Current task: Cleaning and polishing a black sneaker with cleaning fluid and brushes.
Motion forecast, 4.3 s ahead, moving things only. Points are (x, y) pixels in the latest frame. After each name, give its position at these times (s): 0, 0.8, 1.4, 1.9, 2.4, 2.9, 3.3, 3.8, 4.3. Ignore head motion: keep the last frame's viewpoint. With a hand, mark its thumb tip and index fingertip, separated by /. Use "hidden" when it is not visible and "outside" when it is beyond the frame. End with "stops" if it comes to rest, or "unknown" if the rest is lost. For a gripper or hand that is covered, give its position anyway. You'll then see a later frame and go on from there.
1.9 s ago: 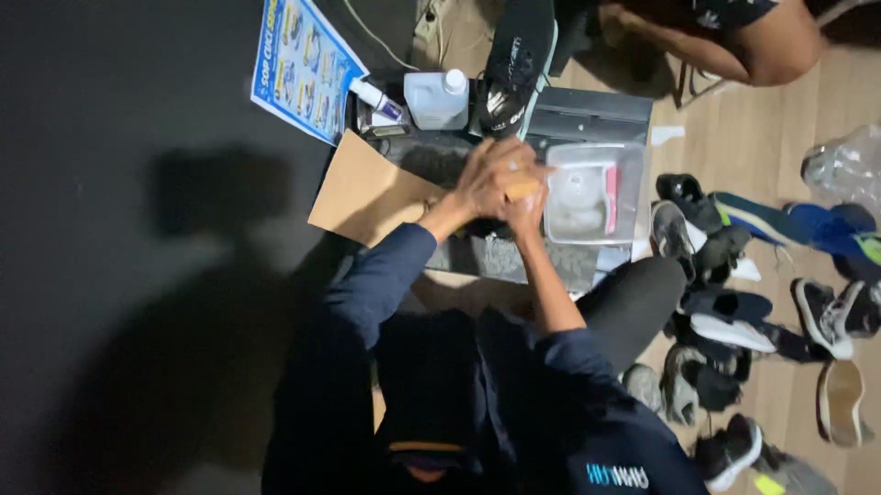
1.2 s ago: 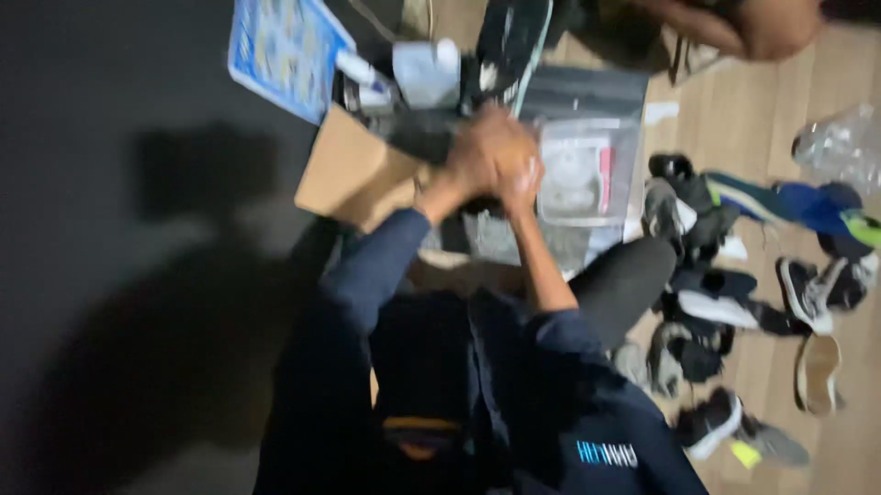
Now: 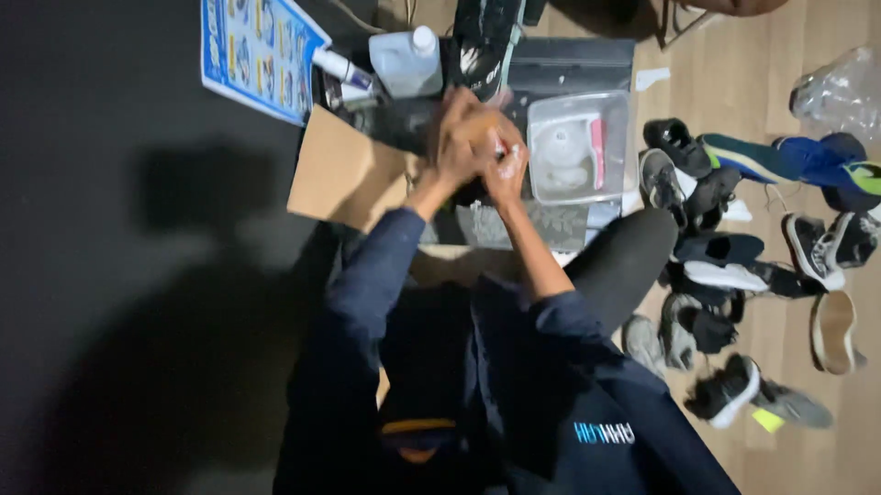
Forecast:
black sneaker with red sole: (479, 182) (490, 168) (498, 154) (488, 175) (501, 192) (478, 198) (479, 186) stops
wooden scrub brush: (478, 128) (478, 129) (478, 204) (473, 110) (512, 141) (571, 161) (576, 169) (584, 148) (576, 143)
left hand: (510, 141)/(514, 109) (495, 126)/(494, 95) (478, 202)/(490, 181) (466, 132)/(455, 96) (507, 161)/(511, 142) (460, 208)/(470, 144) (462, 187)/(459, 163) (455, 206)/(447, 182) (457, 208)/(447, 176)
right hand: (483, 153)/(493, 137) (496, 164)/(500, 132) (499, 163)/(508, 116) (492, 170)/(497, 145) (520, 140)/(533, 116) (571, 151)/(589, 134) (558, 175)/(599, 148) (578, 158)/(589, 137) (564, 149)/(574, 124)

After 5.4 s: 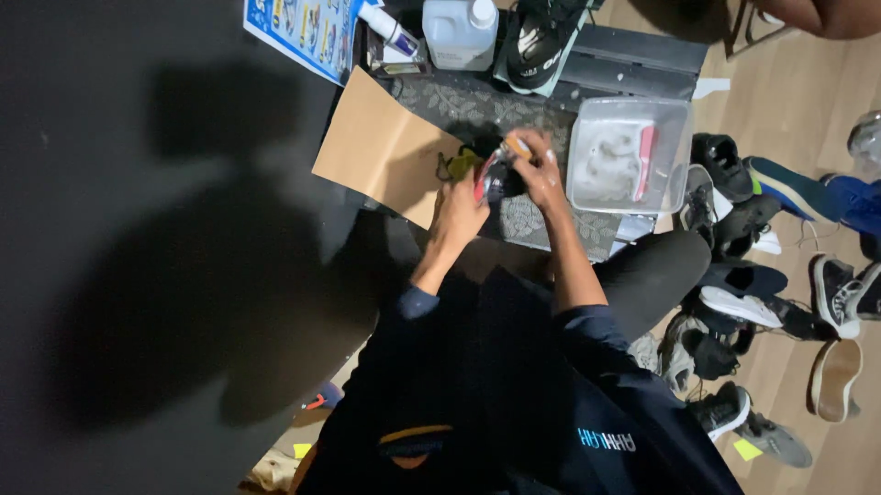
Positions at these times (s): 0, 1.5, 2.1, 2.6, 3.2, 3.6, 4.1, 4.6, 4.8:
black sneaker with red sole: (496, 176) (480, 175) (492, 162) (480, 163) (486, 136) (490, 152) (489, 152) (500, 139) (504, 140)
wooden scrub brush: (516, 147) (519, 159) (535, 143) (519, 154) (540, 176) (548, 186) (529, 186) stops
left hand: (485, 198)/(478, 173) (462, 185)/(454, 164) (462, 157)/(466, 147) (445, 160)/(453, 150) (478, 99)/(418, 91) (497, 105)/(478, 96) (489, 122)/(473, 130) (531, 182)/(530, 164) (528, 201)/(534, 161)
right hand: (512, 154)/(512, 134) (503, 166)/(527, 139) (515, 154)/(538, 123) (500, 160)/(519, 127) (528, 188)/(560, 144) (534, 215)/(569, 146) (514, 218)/(547, 150) (505, 220)/(538, 160) (512, 207)/(549, 158)

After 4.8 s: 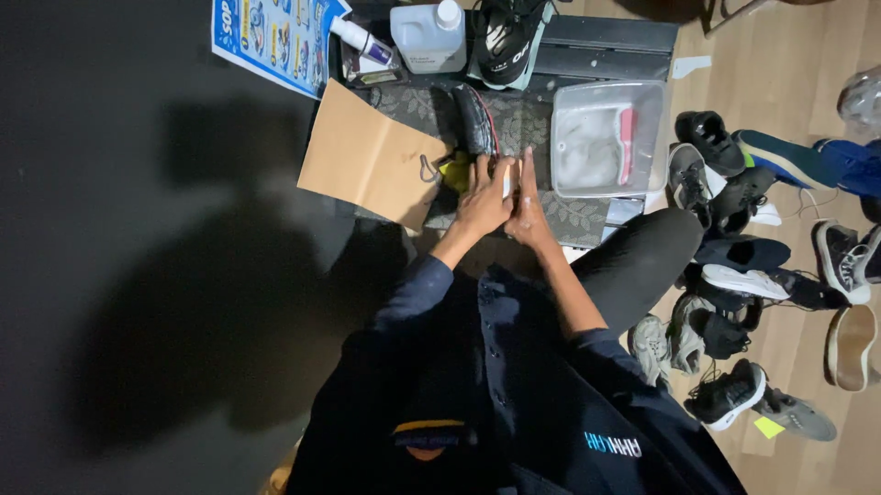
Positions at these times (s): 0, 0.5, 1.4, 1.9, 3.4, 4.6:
black sneaker with red sole: (478, 140) (476, 152) (483, 167) (482, 161) (484, 160) (478, 150)
wooden scrub brush: (507, 179) (512, 174) (470, 138) (478, 146) (449, 111) (534, 195)
left hand: (509, 197)/(510, 158) (513, 196)/(516, 158) (476, 155)/(484, 132) (487, 159)/(485, 132) (468, 119)/(461, 81) (547, 214)/(554, 173)
right hand: (494, 205)/(525, 153) (507, 205)/(521, 177) (507, 198)/(511, 177) (510, 194)/(511, 171) (515, 193)/(516, 174) (515, 182)/(522, 169)

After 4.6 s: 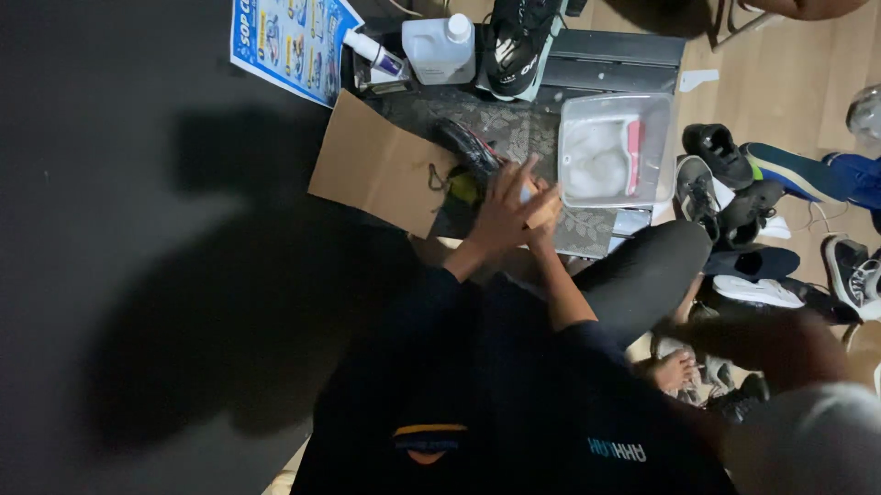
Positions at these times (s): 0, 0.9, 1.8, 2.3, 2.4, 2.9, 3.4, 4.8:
black sneaker with red sole: (482, 158) (498, 158) (526, 158) (521, 160) (522, 157) (487, 157) (490, 152) (495, 184)
wooden scrub brush: (537, 203) (490, 146) (516, 173) (519, 147) (522, 149) (510, 141) (513, 158) (524, 159)
left hand: (550, 222)/(556, 181) (512, 154)/(508, 119) (532, 186)/(524, 129) (524, 185)/(540, 113) (525, 186)/(532, 112) (512, 176)/(467, 89) (512, 166)/(500, 106) (503, 207)/(498, 147)
right hand: (519, 190)/(526, 177) (509, 189)/(533, 181) (524, 176)/(533, 142) (510, 166)/(524, 125) (506, 165)/(530, 119) (513, 161)/(519, 121) (502, 170)/(510, 108) (514, 131)/(499, 124)

